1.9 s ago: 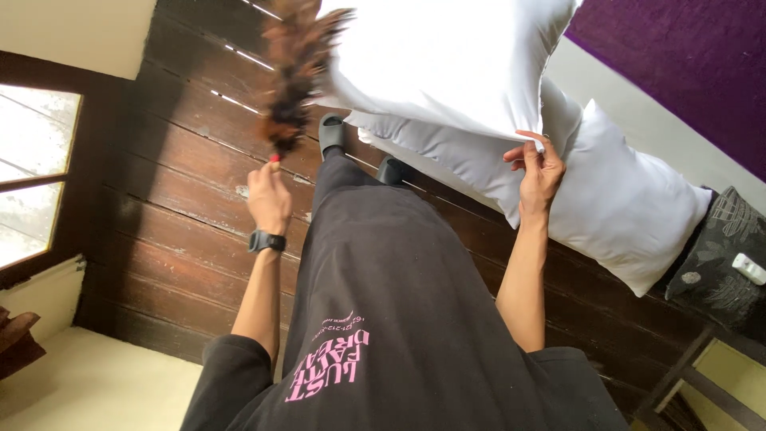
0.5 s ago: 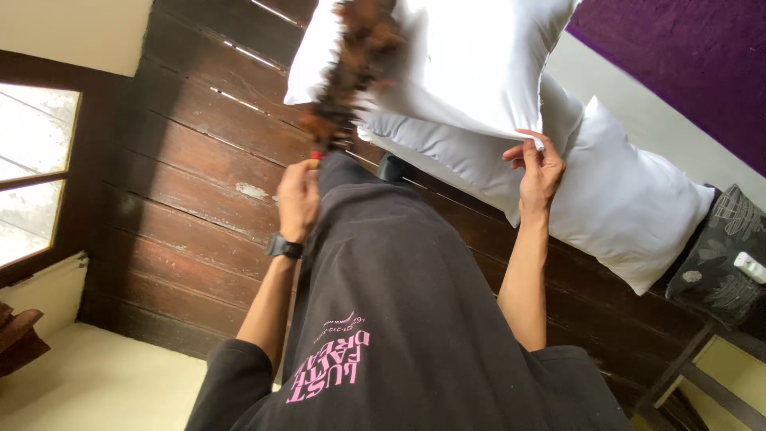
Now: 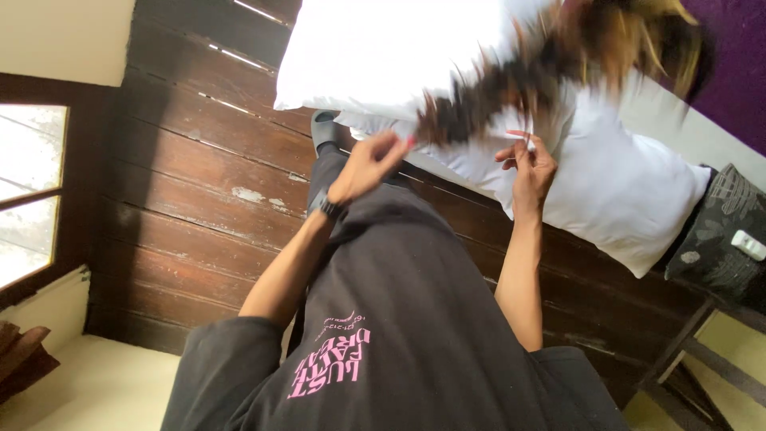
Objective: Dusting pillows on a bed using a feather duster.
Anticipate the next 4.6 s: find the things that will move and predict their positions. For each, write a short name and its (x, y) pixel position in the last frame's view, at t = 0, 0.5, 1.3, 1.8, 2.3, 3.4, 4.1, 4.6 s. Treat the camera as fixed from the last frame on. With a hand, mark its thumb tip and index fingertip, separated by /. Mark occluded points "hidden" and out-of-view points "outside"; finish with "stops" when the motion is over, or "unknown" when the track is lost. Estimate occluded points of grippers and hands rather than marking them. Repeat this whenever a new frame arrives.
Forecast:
brown feather duster: (533, 78) (424, 10) (257, 26) (167, 130) (189, 111) (374, 75) (417, 92) (255, 122)
left hand: (411, 149)/(401, 157) (420, 73)/(420, 63) (290, 98)/(291, 97) (237, 195)/(246, 204) (268, 196)/(274, 202) (325, 160)/(332, 165) (349, 172)/(354, 169) (280, 205)/(285, 201)
right hand: (524, 140)/(513, 132) (527, 150)/(516, 143) (528, 150)/(517, 143) (523, 145)/(513, 141) (513, 142)/(503, 138) (524, 131)/(528, 120) (527, 127)/(526, 120) (524, 129)/(523, 123)

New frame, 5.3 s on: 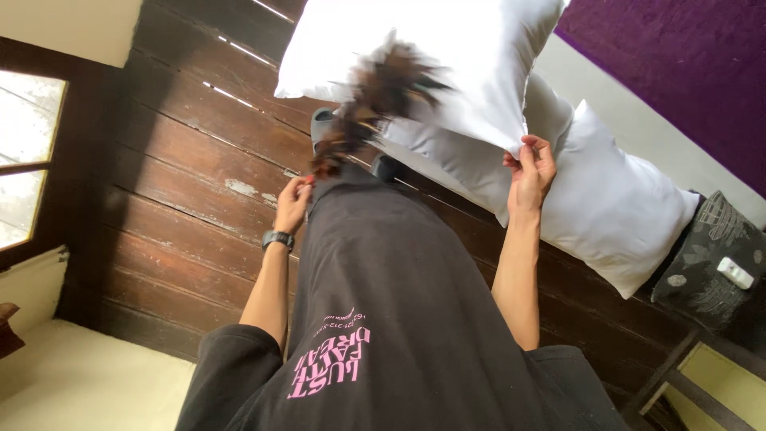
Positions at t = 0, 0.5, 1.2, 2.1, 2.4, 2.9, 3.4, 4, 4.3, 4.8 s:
brown feather duster: (369, 108) (287, 86) (363, 106) (263, 49) (264, 48) (269, 42) (268, 10) (298, 23) (465, 88) (315, 71)
white pillow: (421, 50) (424, 55) (426, 69) (435, 81) (438, 81) (433, 80) (443, 58) (444, 59) (442, 53) (452, 60)
left hand: (308, 188)/(312, 181) (285, 182)/(288, 180) (301, 181)/(302, 180) (313, 135)/(296, 135) (314, 137)/(296, 137) (317, 133)/(302, 133) (323, 99)/(305, 99) (288, 113)/(296, 127) (364, 150)/(362, 152) (280, 160)/(286, 171)
right hand: (526, 144)/(526, 139) (530, 145)/(530, 140) (539, 168)/(543, 160) (546, 192)/(539, 179) (548, 192)/(540, 179) (549, 189)/(544, 178) (481, 144)/(511, 117) (507, 137)/(512, 140) (515, 135)/(523, 134) (520, 133)/(526, 135)

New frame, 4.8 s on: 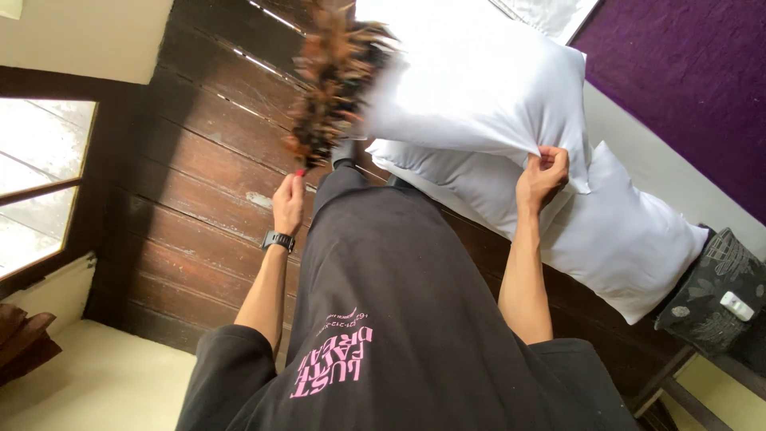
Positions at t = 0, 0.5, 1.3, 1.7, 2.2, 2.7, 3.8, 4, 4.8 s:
brown feather duster: (332, 91) (426, 76) (278, 101) (424, 76) (306, 120) (382, 53) (366, 100) (290, 116) (385, 119)
left hand: (297, 177)/(303, 187) (347, 155)/(348, 153) (284, 181)/(296, 190) (353, 138)/(349, 146) (303, 179)/(314, 190) (336, 123)/(338, 136) (314, 182)/(318, 193) (279, 195)/(287, 205) (313, 194)/(312, 193)

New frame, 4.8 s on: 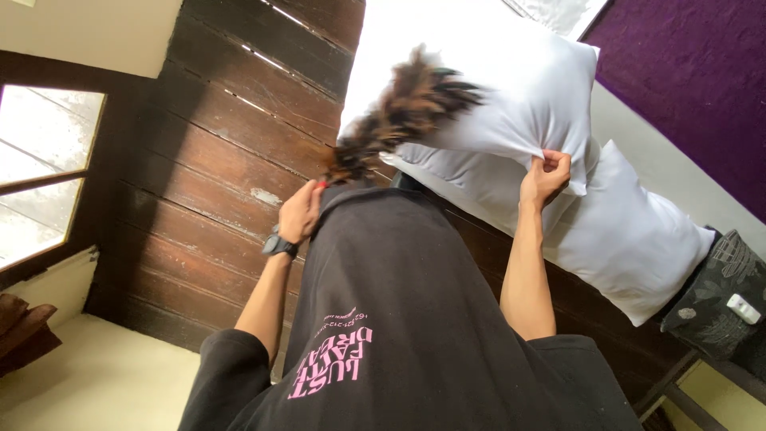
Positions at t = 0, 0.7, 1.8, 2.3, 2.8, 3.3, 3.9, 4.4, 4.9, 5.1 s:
brown feather duster: (395, 117) (451, 95) (453, 99) (407, 123) (333, 82) (460, 114) (305, 98) (429, 94) (293, 103) (327, 65)
white pillow: (473, 75) (468, 77) (447, 78) (444, 74) (460, 78) (447, 77) (458, 77) (451, 77) (455, 82) (458, 84)
left hand: (321, 189)/(320, 188) (363, 170)/(364, 168) (372, 171)/(374, 172) (333, 188)/(332, 197) (321, 176)/(326, 170) (372, 171)/(369, 174) (302, 185)/(310, 189) (354, 161)/(354, 168) (294, 177)/(306, 188) (311, 151)/(319, 155)
right hand: (538, 154)/(544, 154) (527, 155)/(532, 155) (487, 161)/(494, 161) (483, 155)/(489, 154) (484, 155)/(489, 153) (489, 155)/(496, 154) (492, 156)/(497, 155) (501, 163)/(505, 160) (503, 167)/(508, 166) (503, 169)/(509, 169)

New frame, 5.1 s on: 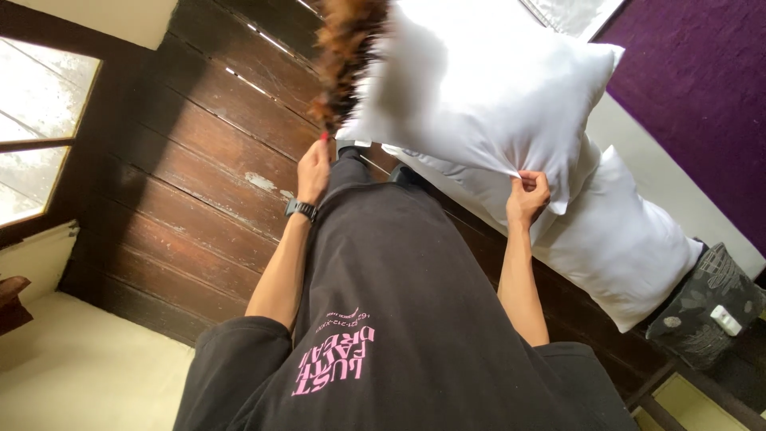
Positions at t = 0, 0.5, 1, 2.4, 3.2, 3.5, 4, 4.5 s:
brown feather duster: (345, 57) (335, 95) (341, 57) (342, 105) (446, 145) (340, 155) (422, 128) (327, 170)
left hand: (323, 145)/(330, 150) (315, 176)/(322, 183) (322, 144)/(328, 149) (288, 180)/(300, 193) (352, 179)/(349, 177) (287, 211)/(289, 213) (338, 178)/(338, 179) (283, 229)/(284, 232)

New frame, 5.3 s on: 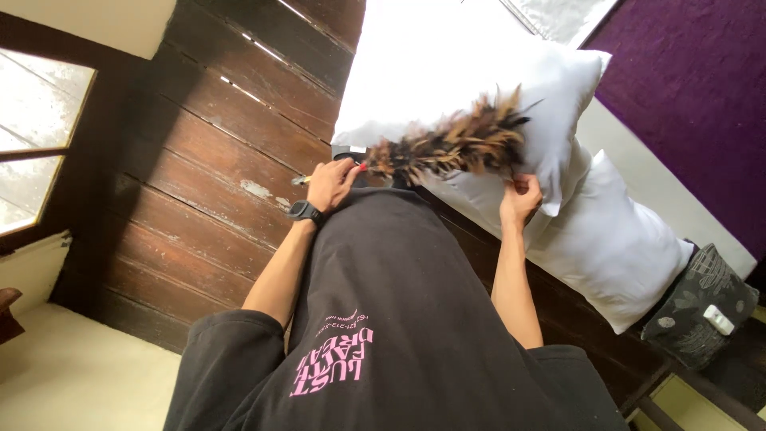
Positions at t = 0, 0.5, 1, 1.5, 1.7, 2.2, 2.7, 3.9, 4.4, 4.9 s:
brown feather duster: (445, 146) (295, 134) (454, 94) (332, 104) (298, 102) (347, 67) (288, 98) (402, 62) (368, 95) (327, 57)
left hand: (358, 167)/(354, 171) (281, 204)/(288, 211) (359, 149)/(357, 154) (301, 182)/(308, 190) (288, 178)/(299, 188) (317, 152)/(326, 164) (286, 180)/(294, 183) (340, 145)/(344, 146) (310, 172)/(316, 180) (309, 149)/(313, 149)

